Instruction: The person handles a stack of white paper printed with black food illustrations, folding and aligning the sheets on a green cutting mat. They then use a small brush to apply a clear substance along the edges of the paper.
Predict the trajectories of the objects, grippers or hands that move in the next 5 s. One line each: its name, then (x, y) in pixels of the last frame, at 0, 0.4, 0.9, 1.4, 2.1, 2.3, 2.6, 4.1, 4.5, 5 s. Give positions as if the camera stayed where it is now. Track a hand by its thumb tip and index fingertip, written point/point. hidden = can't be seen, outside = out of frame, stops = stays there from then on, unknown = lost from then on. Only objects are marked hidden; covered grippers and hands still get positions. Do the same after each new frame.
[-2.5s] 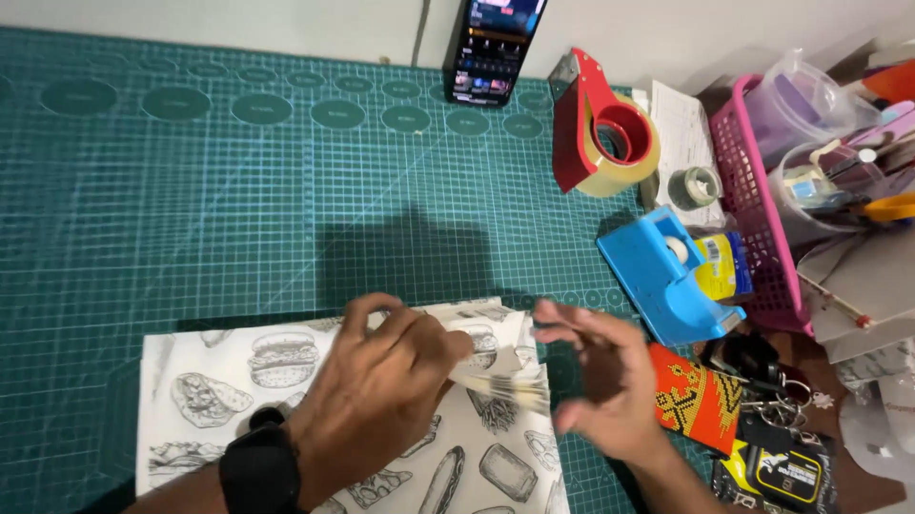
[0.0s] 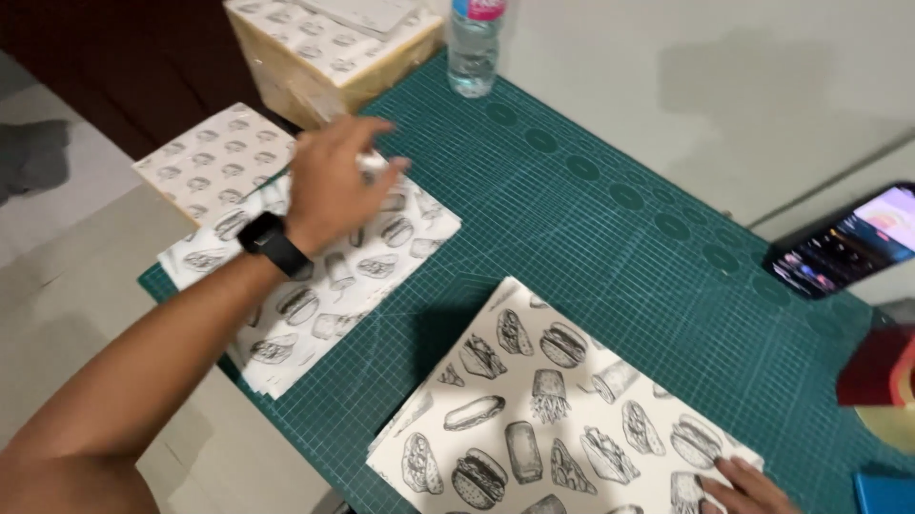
sheaf of food-print paper: (315, 271) (331, 241) stops
stack of food-print paper: (550, 421) (516, 461) (506, 441) (514, 430) (511, 424) (513, 424) (511, 422) stops
left hand: (405, 171)/(400, 137) (729, 432)/(730, 425) (719, 440)/(720, 427) (703, 429)/(709, 441) (699, 434)/(723, 445) (700, 432)/(722, 446) (692, 437)/(718, 444) (699, 438)/(714, 449) (688, 435)/(707, 448) (687, 443)/(703, 448)
right hand: outside/(695, 488) (742, 499)/(743, 487) (738, 495)/(783, 485) (752, 503)/(818, 493) (737, 487)/(781, 476) (744, 498)/(806, 490) (736, 493)/(789, 487) (739, 487)/(775, 476) stops

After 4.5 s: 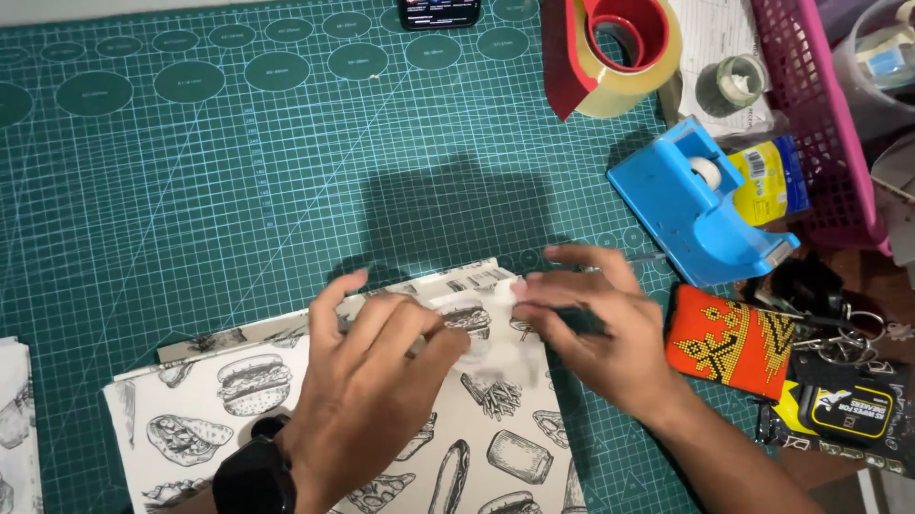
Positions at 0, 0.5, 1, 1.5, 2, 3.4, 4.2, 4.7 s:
right hand: (519, 316)/(528, 288) (518, 324)/(529, 289) (531, 326)/(541, 301) (529, 321)/(540, 291) (521, 315)/(527, 292) (526, 327)/(581, 239) (526, 323)/(558, 254) (526, 321)/(551, 267)

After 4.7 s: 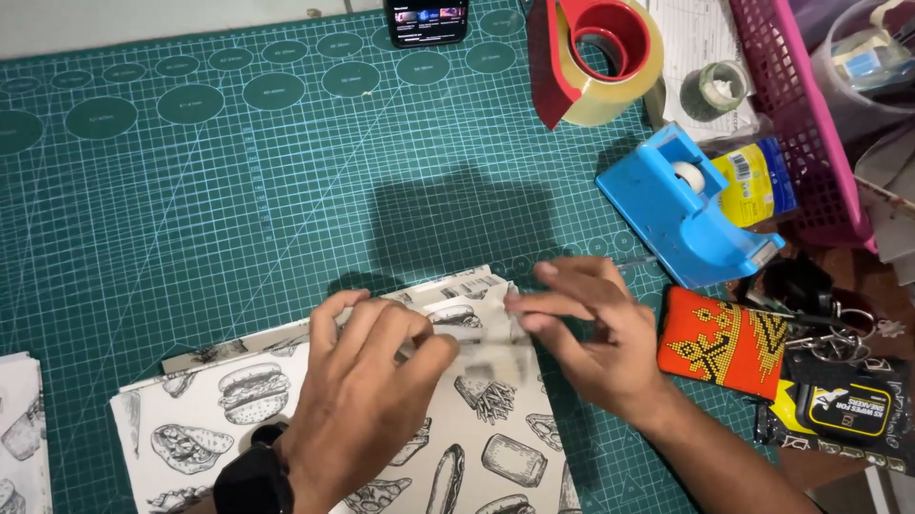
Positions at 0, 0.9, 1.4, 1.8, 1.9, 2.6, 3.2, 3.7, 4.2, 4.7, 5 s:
right hand: (517, 326)/(539, 273) (518, 319)/(541, 275) (510, 320)/(515, 290) (514, 319)/(531, 277) (507, 322)/(522, 284) (517, 334)/(531, 303) (518, 335)/(530, 304) (521, 331)/(531, 303) (522, 330)/(528, 305) (505, 323)/(525, 284) (522, 333)/(535, 309)

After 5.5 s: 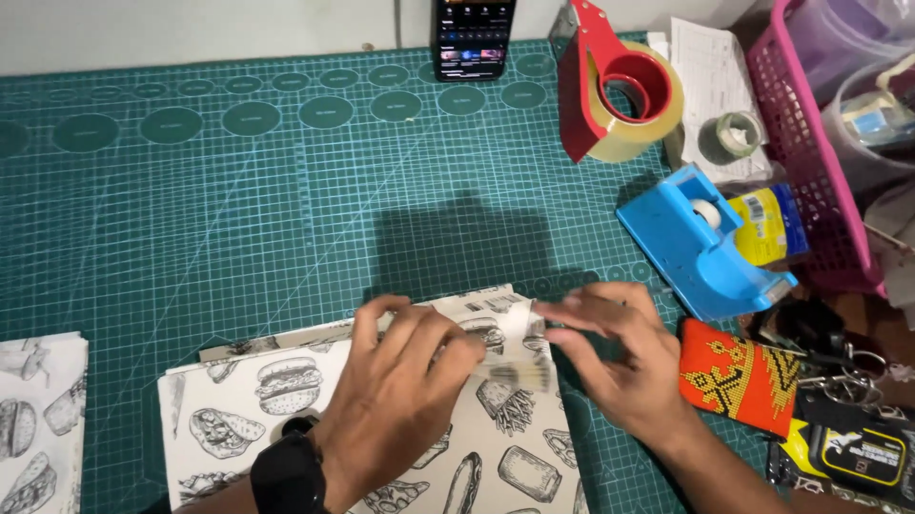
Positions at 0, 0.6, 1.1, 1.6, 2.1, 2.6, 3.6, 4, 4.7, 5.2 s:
stack of food-print paper: (369, 418) (369, 419) (376, 411) (393, 409) (396, 406) (392, 406) (380, 413) (382, 408) (385, 410) (392, 408)
left hand: (443, 348)/(473, 351) (446, 351)/(473, 357) (451, 351)/(475, 355) (463, 353)/(480, 350) (465, 352)/(481, 353) (464, 355)/(476, 351) (459, 349)/(472, 344) (465, 347)/(475, 341) (469, 354)/(476, 348) (469, 353)/(474, 356)

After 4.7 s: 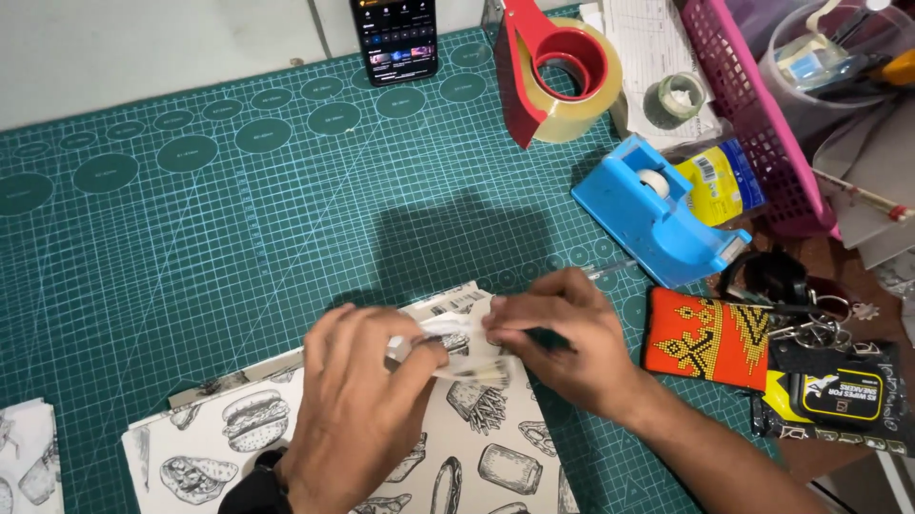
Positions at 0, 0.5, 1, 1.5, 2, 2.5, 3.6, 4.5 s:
stack of food-print paper: (352, 431) (356, 429) (353, 427) (344, 431) (344, 432) (338, 432) (342, 435) outside
left hand: (431, 362)/(436, 355) (431, 361)/(434, 364) (425, 361)/(434, 354) (429, 363)/(429, 355) (420, 358)/(431, 355) (419, 356)/(431, 357) (422, 359)/(431, 358) (411, 436)/(421, 464)
right hand: (493, 342)/(495, 312) (498, 338)/(500, 319) (501, 341)/(505, 322) (506, 340)/(511, 313) (502, 339)/(509, 317) (503, 337)/(508, 309) (504, 335)/(507, 305) (498, 482)/(495, 358)

